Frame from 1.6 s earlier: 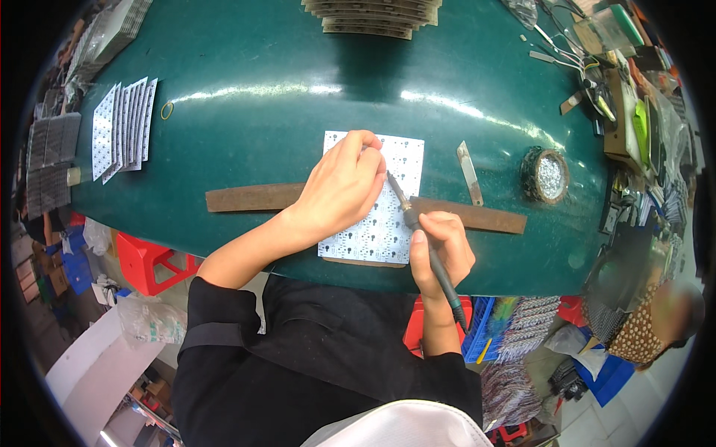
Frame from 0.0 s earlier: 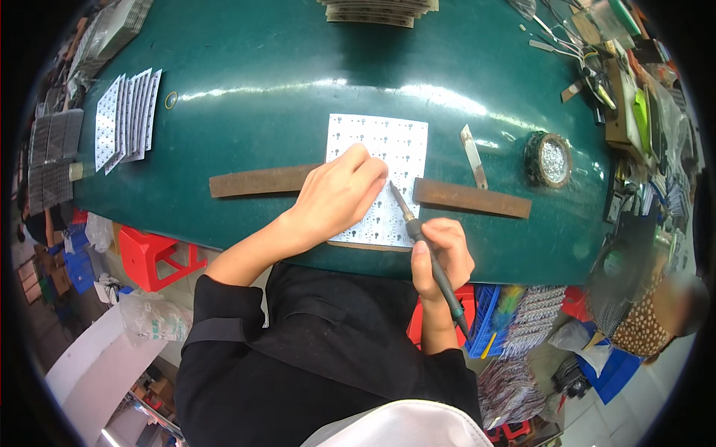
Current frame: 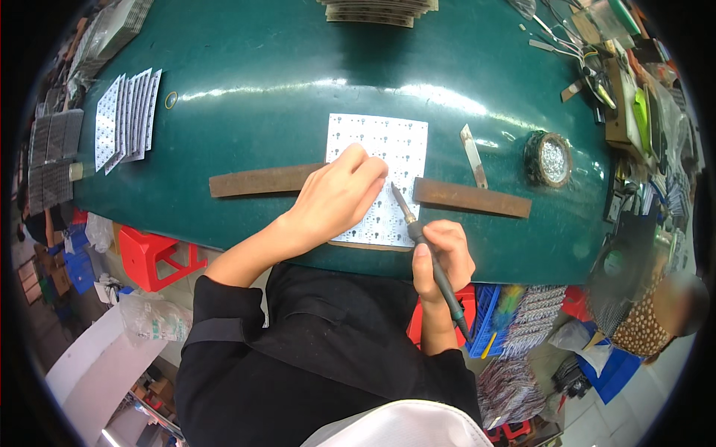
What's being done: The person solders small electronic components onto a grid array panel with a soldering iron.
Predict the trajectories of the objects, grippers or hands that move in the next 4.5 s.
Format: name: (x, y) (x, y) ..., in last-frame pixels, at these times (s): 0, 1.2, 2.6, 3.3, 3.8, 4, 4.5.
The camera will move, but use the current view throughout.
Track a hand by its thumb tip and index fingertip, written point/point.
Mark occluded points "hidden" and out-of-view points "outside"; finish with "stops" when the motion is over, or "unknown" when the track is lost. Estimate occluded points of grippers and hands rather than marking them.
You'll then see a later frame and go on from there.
soldering iron: (430, 257) (423, 270) (521, 242) (422, 283) (419, 299) (419, 296) (488, 261)
left hand: (377, 183)/(376, 177) (374, 205)/(372, 196) (362, 214)/(366, 207) (376, 218)/(375, 214) (370, 233)/(368, 226) (373, 232)/(373, 227) (366, 244)/(376, 237)
right hand: (418, 241)/(427, 229) (414, 258)/(423, 246) (523, 216)/(537, 209) (412, 268)/(421, 258) (413, 285)/(420, 276) (412, 282)/(418, 274) (487, 252)/(497, 240)

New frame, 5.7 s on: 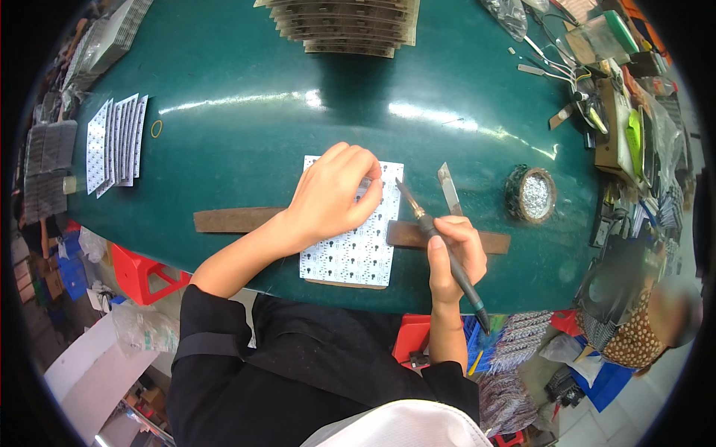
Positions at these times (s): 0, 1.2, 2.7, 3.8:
soldering iron: (441, 248) (433, 268) (507, 251) (429, 273)
left hand: (373, 181)/(370, 175) (370, 202)/(370, 194) (351, 214)/(366, 206) (374, 206)/(372, 199)
right hand: (433, 236)/(439, 224) (426, 258)/(434, 246) (506, 233)/(523, 224) (417, 255)/(424, 243)

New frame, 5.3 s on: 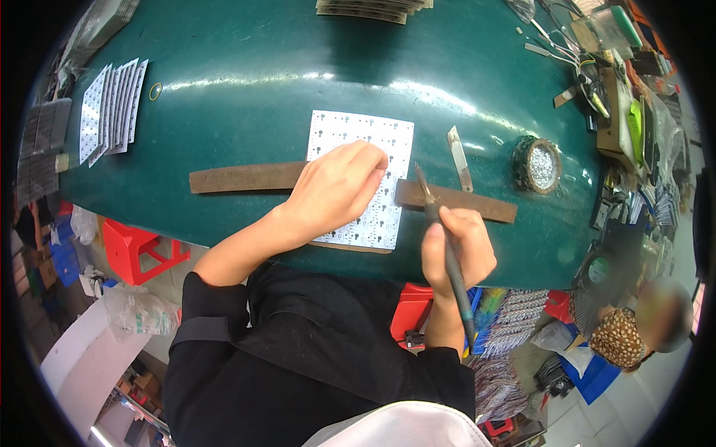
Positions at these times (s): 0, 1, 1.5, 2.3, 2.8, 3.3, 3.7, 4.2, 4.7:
soldering iron: (445, 246) (425, 280) (421, 287) (417, 299) (515, 262) (434, 199) (447, 240) (437, 247) (428, 248)
rusty metal bar: (458, 201) (458, 201) (458, 201) (458, 201) (458, 201) (458, 202) (456, 221) stops
left hand: (375, 174)/(378, 165) (379, 212)/(381, 207) (376, 224)/(375, 216) (373, 237)/(374, 233) (363, 251)/(376, 242) (367, 215)/(375, 204) (367, 209)/(376, 197) (380, 178)/(381, 169) (383, 183)/(386, 175)
right hand: (434, 224)/(444, 213) (418, 268)/(426, 259) (415, 274)/(424, 266) (412, 287)/(420, 281) (515, 239)/(530, 231) (415, 211)/(416, 201) (414, 247)/(419, 229) (426, 235)/(436, 218) (417, 241)/(428, 223)

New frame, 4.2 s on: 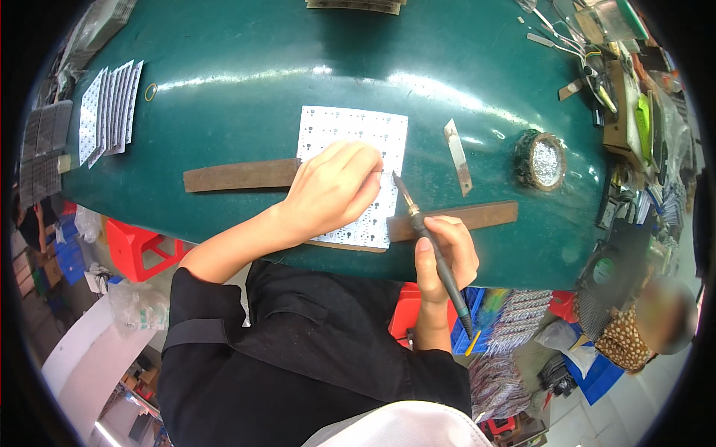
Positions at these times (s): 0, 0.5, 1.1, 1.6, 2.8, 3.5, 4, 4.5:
soldering iron: (432, 248) (423, 249) (423, 260) (425, 269) (423, 263) (517, 236) (437, 222) (418, 234)
rusty metal bar: (454, 220) (454, 220) (454, 220) (454, 220) (454, 220) (454, 220) (456, 221) (474, 222)
left hand: (373, 175)/(374, 167) (376, 181)/(379, 173) (371, 190)/(376, 183) (370, 199)/(373, 189) (374, 189)/(374, 180) (375, 186)/(377, 174) (372, 189)/(381, 175) (329, 189)/(330, 160)
right hand: (420, 235)/(431, 217) (411, 241)/(423, 223) (411, 252)/(420, 234) (414, 258)/(424, 242) (414, 252)/(422, 237) (501, 216)/(516, 198) (391, 243)/(413, 228) (369, 229)/(390, 230)

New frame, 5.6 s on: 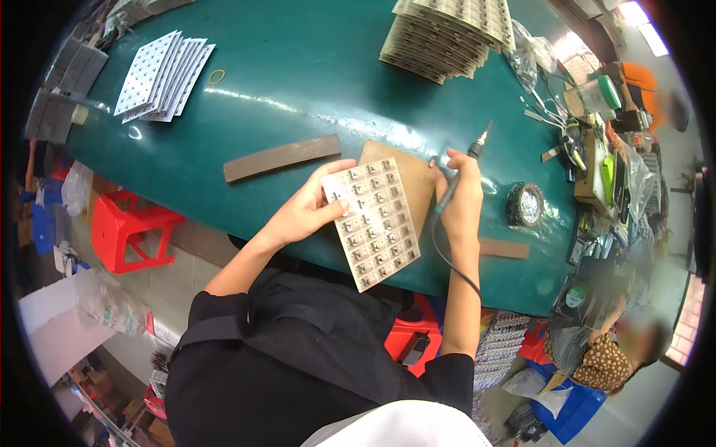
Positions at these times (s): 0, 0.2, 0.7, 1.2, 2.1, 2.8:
soldering iron: (460, 174) (462, 170) (406, 177) (399, 177) (446, 181) (452, 224)
white circuit board panel: (373, 222) (379, 218) (377, 224) (377, 227) (401, 231) (371, 220)
brown backing board: (394, 190) (373, 195) stops
left hand: (345, 201)/(346, 161) (353, 195)/(355, 163) (365, 203)/(374, 170) (371, 207)/(377, 170) (380, 189)/(397, 167) (411, 176)/(413, 168)
right hand: (438, 177)/(449, 169) (441, 170)/(447, 162) (377, 180)/(384, 171) (374, 186)/(373, 168) (398, 189)/(422, 172) (427, 217)/(440, 216)

